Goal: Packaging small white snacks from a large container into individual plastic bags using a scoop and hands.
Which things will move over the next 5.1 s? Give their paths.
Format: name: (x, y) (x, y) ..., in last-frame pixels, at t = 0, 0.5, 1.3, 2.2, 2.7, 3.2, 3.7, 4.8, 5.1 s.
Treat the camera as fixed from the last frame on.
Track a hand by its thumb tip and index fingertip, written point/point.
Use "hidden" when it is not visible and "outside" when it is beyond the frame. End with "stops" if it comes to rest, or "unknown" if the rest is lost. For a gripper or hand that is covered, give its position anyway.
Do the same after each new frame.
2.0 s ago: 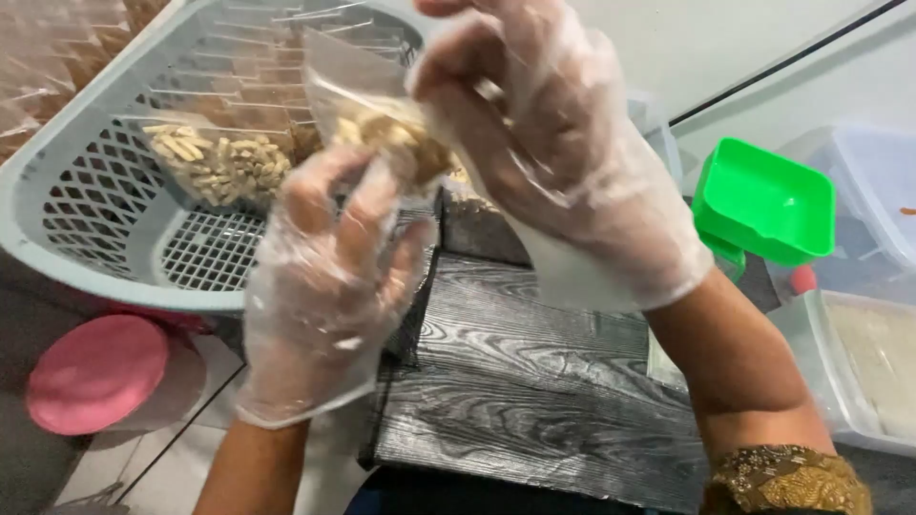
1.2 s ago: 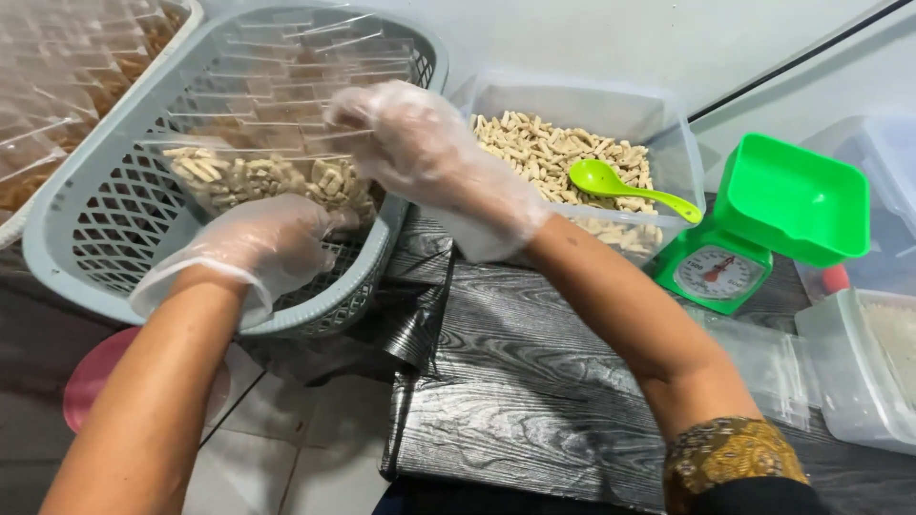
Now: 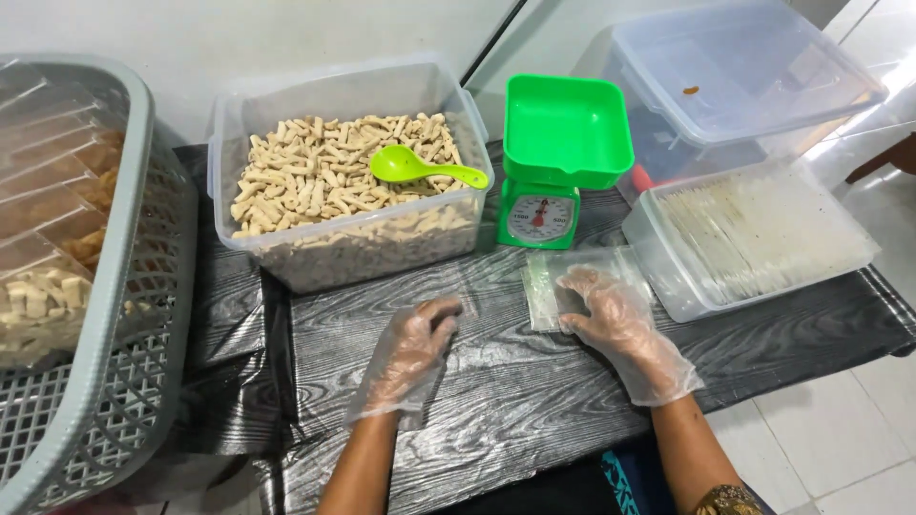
small clear plastic bag: (580, 288) (566, 286) (554, 274) (384, 376) (351, 328) (343, 311) (328, 311) (307, 253) (286, 249)
lime green plastic scoop: (421, 169) (421, 169) (421, 169) (421, 169) (421, 169) (421, 169) (424, 168) (385, 129) (361, 129)
left hand: (457, 318)/(462, 299) (444, 317)/(450, 304) (450, 324)/(454, 304) (344, 350)/(371, 259) (404, 333)/(343, 266) (394, 318)/(325, 258) (365, 314)/(301, 270) (369, 253)/(292, 199) (355, 247)/(271, 195)
right hand: (561, 320)/(564, 281) (563, 328)/(540, 251) (541, 325)/(529, 224) (464, 417)/(396, 408) (408, 346)/(395, 296) (389, 305)/(378, 294) (434, 183)/(447, 167) (371, 145)/(356, 141) (353, 117)/(351, 119)

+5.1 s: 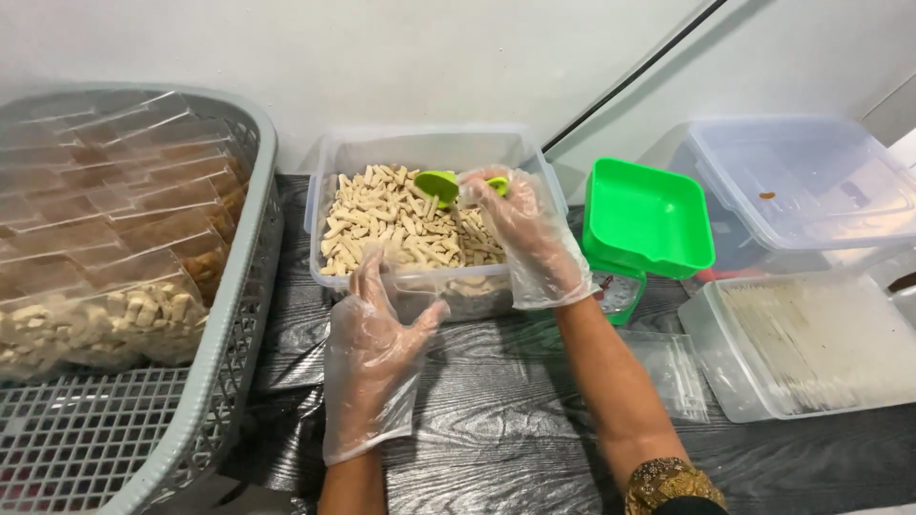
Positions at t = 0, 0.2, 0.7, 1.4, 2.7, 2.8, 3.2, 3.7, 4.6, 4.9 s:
lime green plastic scoop: (455, 187) (456, 201) (463, 205) (486, 191) (497, 197) (507, 209) (490, 225) (467, 214) (491, 212) (478, 263)
right hand: (461, 181)/(457, 181) (481, 169)/(474, 182) (494, 168)/(481, 182) (577, 168)/(552, 176) (489, 207)/(489, 209) (500, 192)/(499, 202) (518, 194)/(498, 210) (506, 186)/(486, 208) (607, 191)/(567, 207) (541, 280)/(516, 287)

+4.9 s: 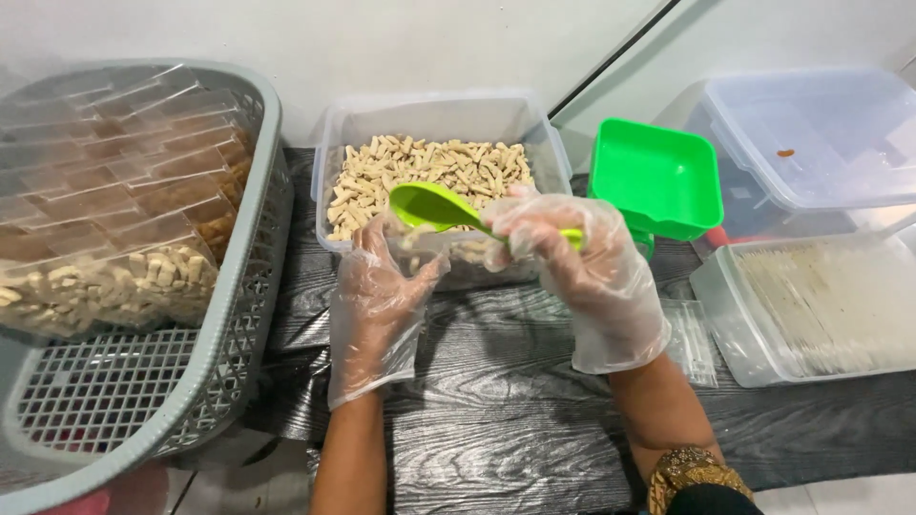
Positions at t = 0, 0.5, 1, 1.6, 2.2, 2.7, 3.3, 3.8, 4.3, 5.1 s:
lime green plastic scoop: (465, 215) (518, 197) (505, 215) (494, 211) (476, 213) (491, 188) (521, 196) (516, 215) (525, 210) (501, 220)
left hand: (450, 265)/(388, 222) (448, 268)/(391, 247) (450, 262)/(391, 248) (449, 266)/(394, 245) stops
right hand: (524, 227)/(503, 238) (519, 177)/(509, 205) (545, 178)/(514, 194) (549, 192)/(526, 196) (534, 192)/(509, 190) (605, 194)/(577, 203) (555, 235)/(535, 220) (537, 195)/(535, 201) (550, 198)/(545, 204) (563, 187)/(558, 188)

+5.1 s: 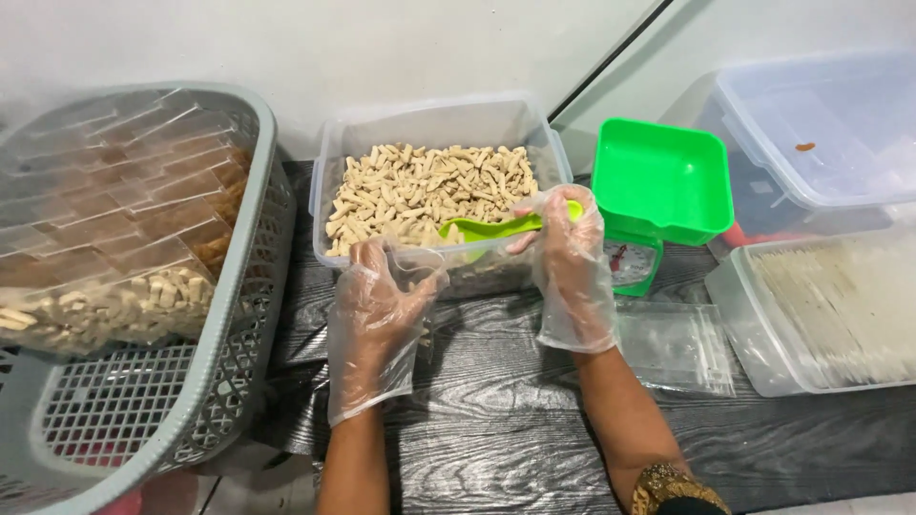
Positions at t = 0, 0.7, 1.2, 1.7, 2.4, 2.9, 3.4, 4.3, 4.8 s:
lime green plastic scoop: (495, 230) (501, 202) (464, 225) (500, 214) (491, 221) (486, 228) (491, 230) (470, 228) (483, 207)
right hand: (558, 196)/(553, 196) (612, 191)/(606, 191) (547, 258)/(545, 258) (531, 215)/(528, 218) (505, 217)/(502, 219) (532, 204)/(525, 207) (551, 199)/(546, 201) (534, 200)/(529, 203) (598, 205)/(590, 205)

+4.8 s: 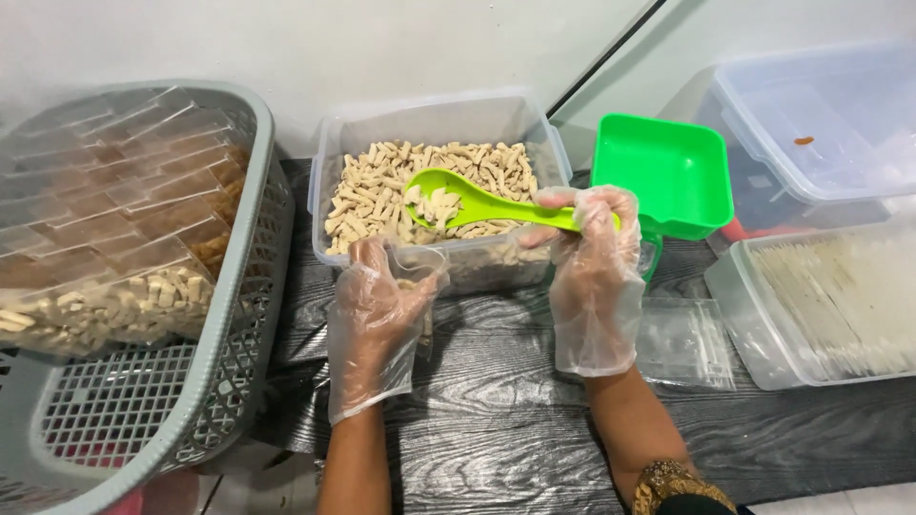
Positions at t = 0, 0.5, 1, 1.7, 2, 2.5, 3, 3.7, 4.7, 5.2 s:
lime green plastic scoop: (482, 205) (460, 230) (506, 217) (517, 183) (518, 192) (497, 204) (501, 177) hidden hidden hidden
right hand: (598, 201)/(589, 201) (555, 269)/(541, 264) (531, 215)/(534, 210) (528, 205)/(530, 188) (519, 210)/(522, 196) (529, 196)/(537, 190) (508, 193)/(517, 199) (516, 160)/(519, 171) (512, 168)/(512, 174) (484, 194)/(500, 194)

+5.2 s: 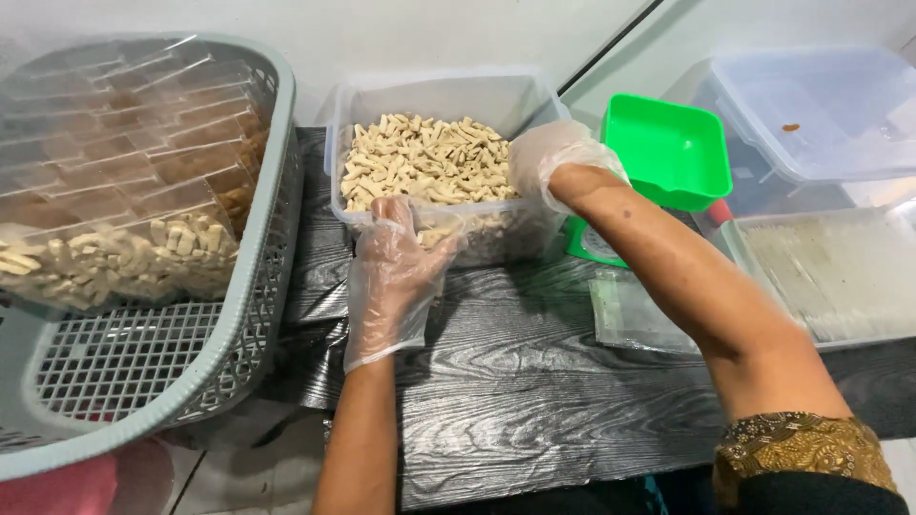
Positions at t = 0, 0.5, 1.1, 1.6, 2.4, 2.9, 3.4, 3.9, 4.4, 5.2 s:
lime green plastic scoop: hidden hidden (382, 138) (497, 129) (452, 140) (445, 140) (438, 140) (430, 141) (485, 112) (536, 186)
right hand: (505, 163)/(518, 165) (443, 166)/(464, 162) (433, 168)/(435, 178) (514, 129)/(518, 140) (473, 165)/(486, 170) (508, 147)/(517, 152) (522, 177)/(532, 175) (452, 167)/(468, 176) (504, 116)/(509, 126) (548, 185)/(559, 191)

